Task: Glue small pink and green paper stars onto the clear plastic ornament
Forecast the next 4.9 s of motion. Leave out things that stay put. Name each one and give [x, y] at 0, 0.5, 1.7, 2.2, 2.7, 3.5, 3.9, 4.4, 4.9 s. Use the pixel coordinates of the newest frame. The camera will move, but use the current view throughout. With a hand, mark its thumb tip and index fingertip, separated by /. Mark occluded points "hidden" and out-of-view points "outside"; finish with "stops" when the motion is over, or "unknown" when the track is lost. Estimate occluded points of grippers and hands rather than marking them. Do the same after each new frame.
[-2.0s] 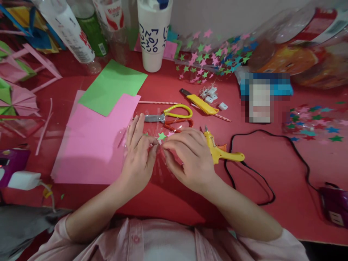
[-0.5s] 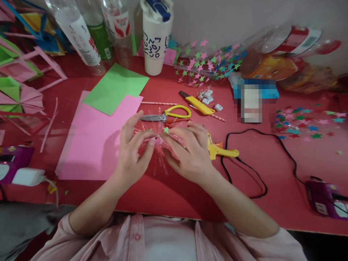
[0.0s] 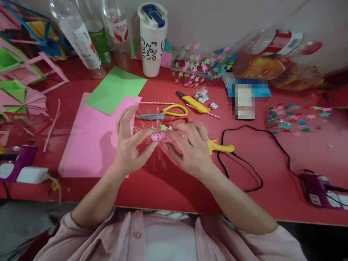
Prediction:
clear plastic ornament with radiating strips: [158, 140] [158, 144] [156, 145] [156, 145] [156, 145] [157, 144] [157, 146] [157, 148] [159, 145]
left hand: [155, 139]/[158, 132] [152, 139]/[153, 136] [154, 139]/[155, 136] [154, 139]/[154, 137] [155, 139]/[156, 136] [155, 141]/[160, 131] [154, 143]/[156, 137] [144, 135]/[145, 122] [141, 125]/[140, 112]
right hand: [169, 142]/[165, 133] [166, 141]/[161, 133] [165, 143]/[161, 135] [164, 143]/[159, 134] [162, 143]/[161, 139] [164, 144]/[160, 137] [166, 146]/[162, 137] [178, 146]/[173, 138] [165, 167]/[161, 166]

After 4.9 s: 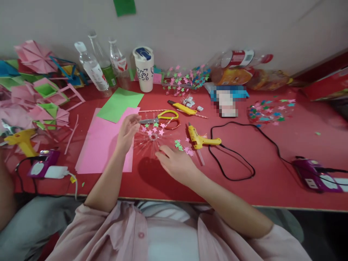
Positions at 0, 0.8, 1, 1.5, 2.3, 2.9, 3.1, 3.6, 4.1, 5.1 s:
yellow hot glue gun: [199, 140] [199, 140] [199, 140] [199, 140] [199, 140] [199, 140] [199, 140] [199, 140] [199, 140] [197, 147]
small green paper star: hidden hidden hidden hidden hidden hidden hidden [189, 139] [176, 150] [159, 137]
left hand: [139, 124]/[139, 116] [143, 144]/[142, 140] [142, 147]/[142, 142] [139, 132]/[141, 127] [142, 149]/[143, 146] [139, 134]/[136, 145] [149, 139]/[147, 143] [156, 143]/[155, 146] [172, 150]/[171, 157] [157, 139]/[157, 143]
right hand: [161, 157]/[158, 157] [166, 127]/[162, 130] [172, 121]/[165, 122] [163, 149]/[163, 145] [173, 127]/[168, 127] [182, 145]/[181, 146] [179, 146]/[177, 147] [189, 137]/[186, 142] [192, 144]/[185, 138] [190, 154]/[190, 153]

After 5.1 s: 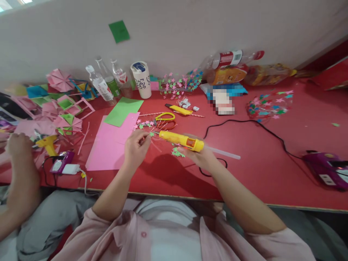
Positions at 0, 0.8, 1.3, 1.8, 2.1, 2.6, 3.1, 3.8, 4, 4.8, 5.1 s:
yellow hot glue gun: [182, 140] [182, 142] [181, 142] [181, 142] [181, 142] [191, 134] [193, 137] stops
left hand: [149, 136]/[150, 140] [151, 137]/[152, 142] [151, 137]/[152, 142] [151, 137]/[152, 142] [153, 142]/[157, 142] [148, 138]/[149, 142] [147, 134]/[146, 138] [142, 134]/[142, 131] [145, 136]/[145, 131] [146, 137]/[148, 134] [146, 137]/[148, 135]
right hand: [175, 146]/[179, 147] [175, 146]/[175, 147] [174, 147]/[175, 149] [174, 148]/[175, 149] [175, 147]/[186, 149] [199, 138]/[193, 132] [152, 138]/[150, 140] [152, 131]/[151, 133] stops

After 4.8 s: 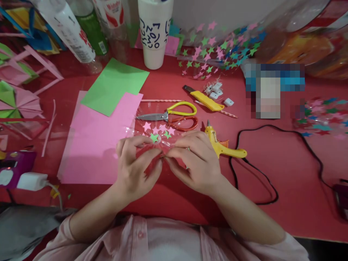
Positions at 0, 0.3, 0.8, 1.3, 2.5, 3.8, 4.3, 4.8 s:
small green paper star: [163, 155] [160, 155] [159, 153] [158, 149] [156, 149] [153, 150] [154, 154] [154, 153]
left hand: [156, 155]/[160, 151] [156, 156]/[160, 153] [156, 155]/[159, 153] [154, 150]/[157, 150] [151, 145]/[153, 146] [152, 159]/[156, 135] [151, 160]/[153, 142] [146, 156]/[151, 144]
right hand: [168, 155]/[167, 157] [167, 153]/[167, 155] [164, 153]/[164, 156] [166, 156]/[161, 155] [167, 154]/[162, 155] [159, 153]/[161, 134] [158, 157]/[159, 136] [157, 157]/[159, 137]

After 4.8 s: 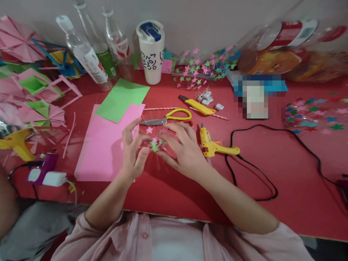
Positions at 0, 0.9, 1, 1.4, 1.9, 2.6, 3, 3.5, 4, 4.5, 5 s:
clear plastic ornament with radiating strips: [157, 146] [156, 147] [155, 146] [155, 148] [156, 148] [158, 142] [158, 142] [157, 146] [156, 144] [160, 143] [165, 138]
small green paper star: [154, 148] [153, 154] [154, 152] [154, 156] [155, 159] [157, 143] [158, 143] [156, 144] [152, 137] [163, 133] hidden
left hand: [148, 148]/[152, 141] [150, 142]/[152, 143] [149, 141]/[151, 142] [149, 142]/[151, 143] [151, 144]/[151, 144] [149, 142]/[152, 137] [147, 141]/[150, 132] [139, 138]/[142, 129] [133, 145]/[133, 140] [140, 146]/[138, 142] [144, 146]/[145, 145]
right hand: [157, 152]/[158, 136] [163, 138]/[158, 137] [159, 138]/[155, 138] [159, 140]/[155, 139] [160, 138]/[155, 137] [174, 134]/[169, 131] [187, 140]/[179, 135] [178, 150]/[173, 146] [167, 150]/[166, 151] [177, 143]/[171, 143] [205, 142]/[192, 138]

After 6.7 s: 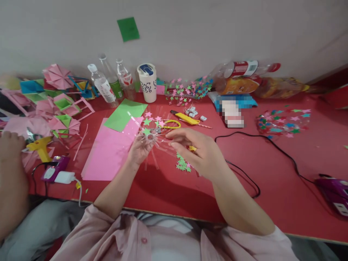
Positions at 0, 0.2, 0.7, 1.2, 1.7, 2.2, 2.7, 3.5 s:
right hand: [173, 143]/[167, 138] [174, 141]/[168, 137] [167, 141]/[161, 135] [168, 140]/[161, 135] [167, 141]/[159, 136] [165, 144]/[158, 140] [166, 144]/[160, 146] [168, 143]/[164, 141]

